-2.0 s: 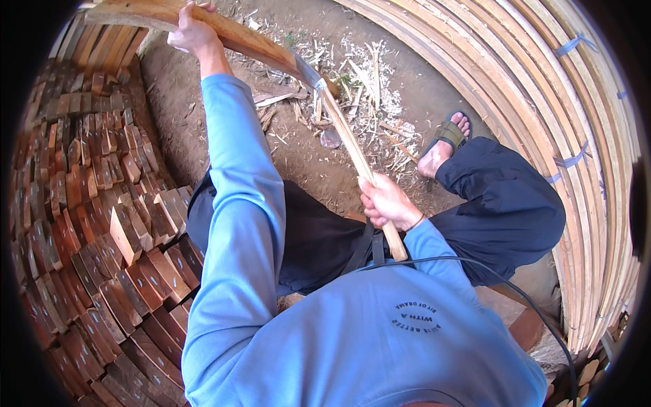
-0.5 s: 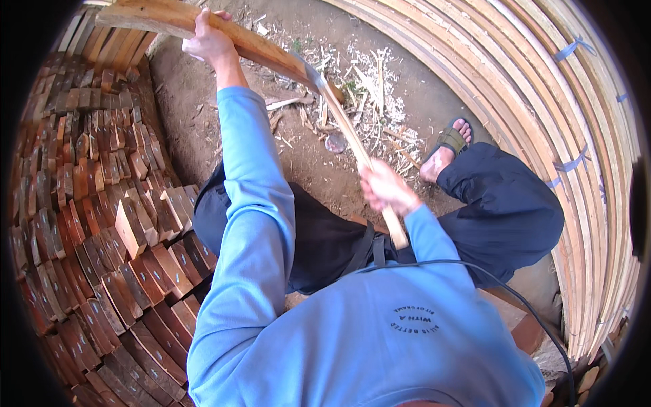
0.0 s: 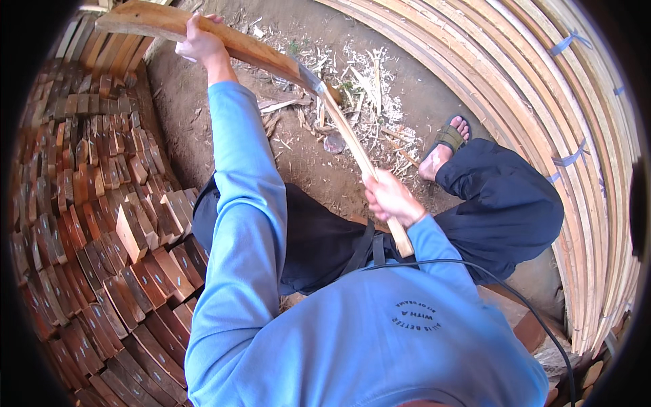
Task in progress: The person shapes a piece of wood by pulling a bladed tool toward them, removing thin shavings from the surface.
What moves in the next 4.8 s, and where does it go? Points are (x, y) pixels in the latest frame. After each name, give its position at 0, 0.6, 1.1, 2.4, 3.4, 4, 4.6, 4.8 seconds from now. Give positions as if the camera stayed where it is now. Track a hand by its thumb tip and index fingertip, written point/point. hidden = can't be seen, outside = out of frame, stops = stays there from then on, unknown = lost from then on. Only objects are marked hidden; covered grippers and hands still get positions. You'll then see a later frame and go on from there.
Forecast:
brown wooden plank: (235, 44) (238, 42) (243, 36) (242, 41) (243, 36) (231, 45) (234, 43) (248, 34)
long wooden-handled blade tool: (357, 150) (354, 150) (350, 136) (353, 149) (355, 149) (352, 155) (349, 139) (353, 135)
left hand: (197, 13)/(201, 14) (197, 11)/(201, 12) (202, 9)/(205, 10) (199, 10)/(207, 11) (201, 2)/(206, 4) (192, 19)/(195, 20) (197, 14)/(202, 14) (211, 2)/(215, 4)
right hand: (361, 170)/(364, 178) (356, 168)/(358, 176) (352, 160)/(355, 172) (355, 173)/(358, 181) (357, 172)/(360, 181) (355, 180)/(357, 188) (356, 157)/(360, 174) (362, 158)/(364, 175)

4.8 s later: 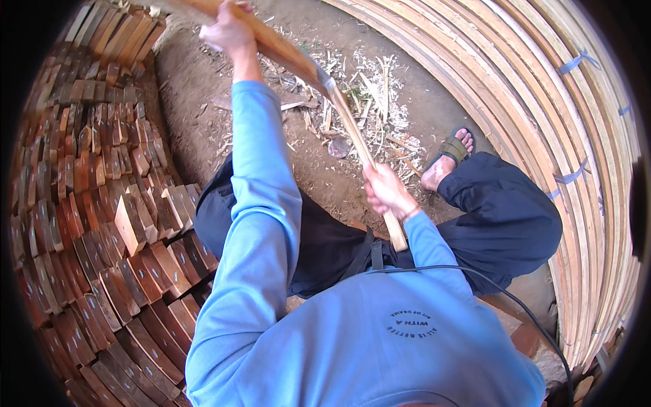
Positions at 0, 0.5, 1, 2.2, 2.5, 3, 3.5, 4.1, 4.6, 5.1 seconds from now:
brown wooden plank: (261, 36) (265, 31) (261, 39) (244, 46) (238, 47) (265, 30) (247, 44) (246, 45) (257, 37) (245, 46)
long wooden-handled blade tool: (359, 143) (363, 149) (361, 145) (355, 158) (355, 156) (358, 137) (361, 163) (359, 158) (356, 145) (356, 165)
left hand: (226, 0)/(230, 2) outside (226, 8)/(231, 8) (211, 14)/(216, 14) (205, 18)/(210, 18) outside/(235, 0) (215, 13)/(220, 13) (210, 13)/(214, 13) (219, 6)/(225, 7) (206, 15)/(211, 15)
right hand: (367, 166)/(368, 183) (368, 170)/(369, 185) (358, 180)/(368, 184) (358, 202)/(364, 192) (357, 201)/(363, 191) (360, 187)/(365, 179) (362, 207)/(366, 197) (364, 203)/(368, 195) (359, 197)/(364, 188) (356, 208)/(363, 199)

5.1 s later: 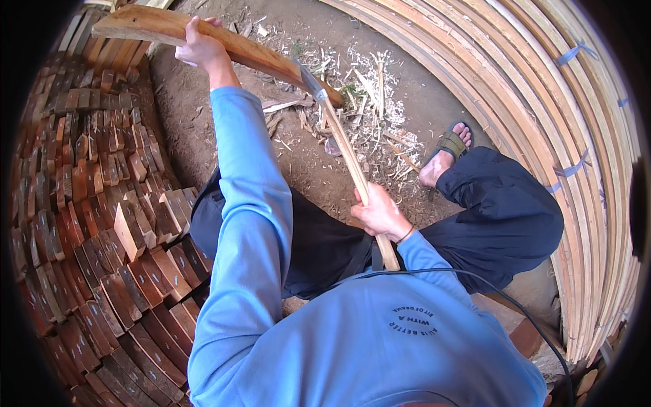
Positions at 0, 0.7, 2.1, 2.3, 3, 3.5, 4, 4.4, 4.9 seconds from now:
brown wooden plank: (235, 48) (229, 54) (236, 51) (240, 51) (268, 27) (257, 30) (241, 43) (240, 43) (233, 50)
long wooden-handled blade tool: (352, 163) (353, 162) (357, 162) (348, 146) (365, 152) (354, 149) (355, 157) (346, 143) (356, 163)
left hand: (194, 19)/(200, 18) (189, 26)/(195, 25) (197, 22)/(200, 23) (202, 21)/(207, 21) outside outside (201, 13)/(205, 14) (201, 16)/(205, 16) (195, 22)/(201, 21)
right hand: (353, 207)/(359, 197) (358, 206)/(364, 196) (360, 210)/(365, 200) (351, 190)/(356, 180) (361, 195)/(367, 186) (355, 190)/(360, 180) (355, 202)/(361, 192) (351, 194)/(357, 186) (357, 208)/(364, 198)

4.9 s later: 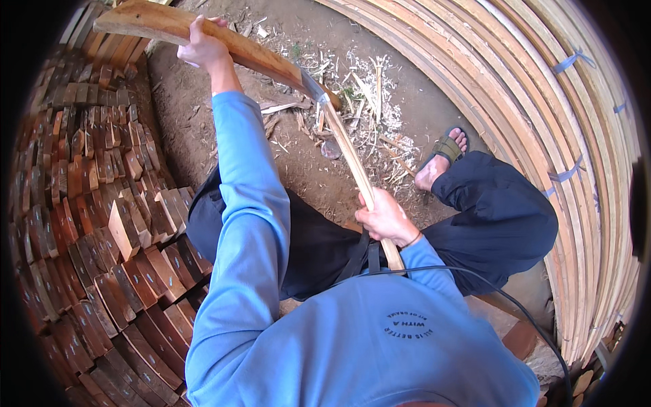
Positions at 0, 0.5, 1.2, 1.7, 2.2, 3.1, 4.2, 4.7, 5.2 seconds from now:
brown wooden plank: (237, 47) (250, 36) (249, 38) (242, 46) (250, 38) (245, 41) (240, 43) (257, 33) (243, 41)
long wooden-handled blade tool: (355, 164) (348, 140) (344, 135) (354, 164) (343, 139) (344, 145) (353, 166) (344, 143) (354, 161)
left hand: (201, 16)/(207, 16) (213, 7)/(217, 7) (212, 9)/(215, 10) (205, 11)/(209, 12) (210, 7)/(212, 7) (207, 10)/(210, 10) (204, 8)/(209, 10) outside (209, 8)/(215, 7)
right hand: (356, 209)/(362, 199) (354, 191)/(358, 180) (348, 186)/(355, 176) (353, 203)/(359, 193) (342, 188)/(350, 180) (347, 194)/(352, 183) (349, 206)/(356, 197) (341, 194)/(348, 186) (350, 204)/(356, 193)

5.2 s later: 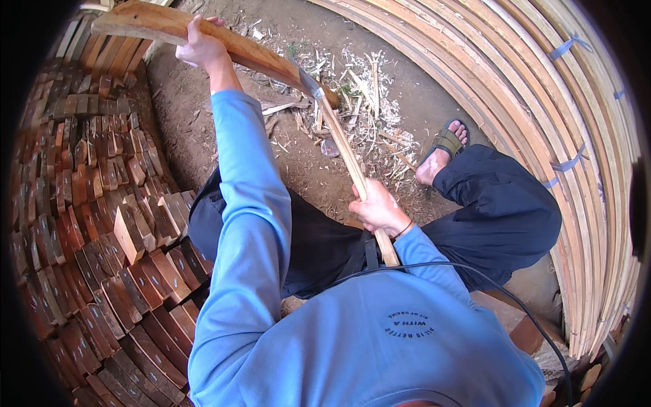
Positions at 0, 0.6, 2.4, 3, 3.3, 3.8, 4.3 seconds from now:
long wooden-handled blade tool: (351, 160) (352, 153) (338, 136) (345, 148) (347, 153) (348, 146) (357, 153)
left hand: (199, 17)/(205, 15) (204, 16)/(208, 15) (192, 24)/(196, 24) (192, 24)/(194, 23) (191, 27)/(195, 26) (205, 16)/(210, 15) (214, 6)/(221, 6)
right hand: (349, 202)/(355, 192) (352, 195)/(358, 185) (342, 185)/(349, 177) (352, 197)/(358, 185) (352, 200)/(359, 189) (351, 191)/(356, 180) (357, 200)/(364, 191)

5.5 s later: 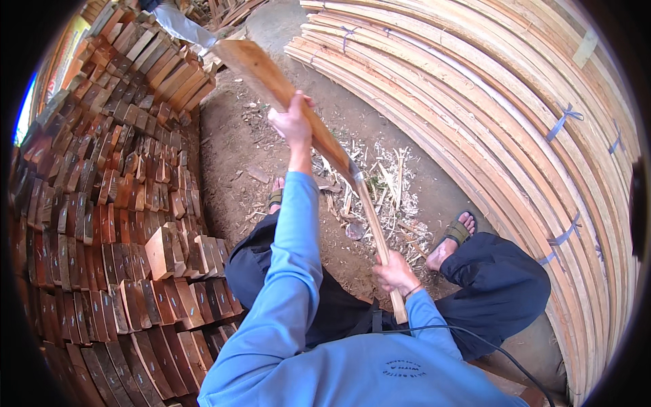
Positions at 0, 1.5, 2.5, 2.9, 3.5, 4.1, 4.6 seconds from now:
brown wooden plank: (302, 114) (295, 120) (294, 129) (293, 127) (288, 122) (304, 114) (288, 118)
left hand: (297, 91)/(302, 93) (289, 99)/(291, 101) (274, 94)/(279, 96) (276, 92)/(278, 94) (277, 97)/(280, 99) (300, 91)/(302, 94) (278, 91)/(284, 95)

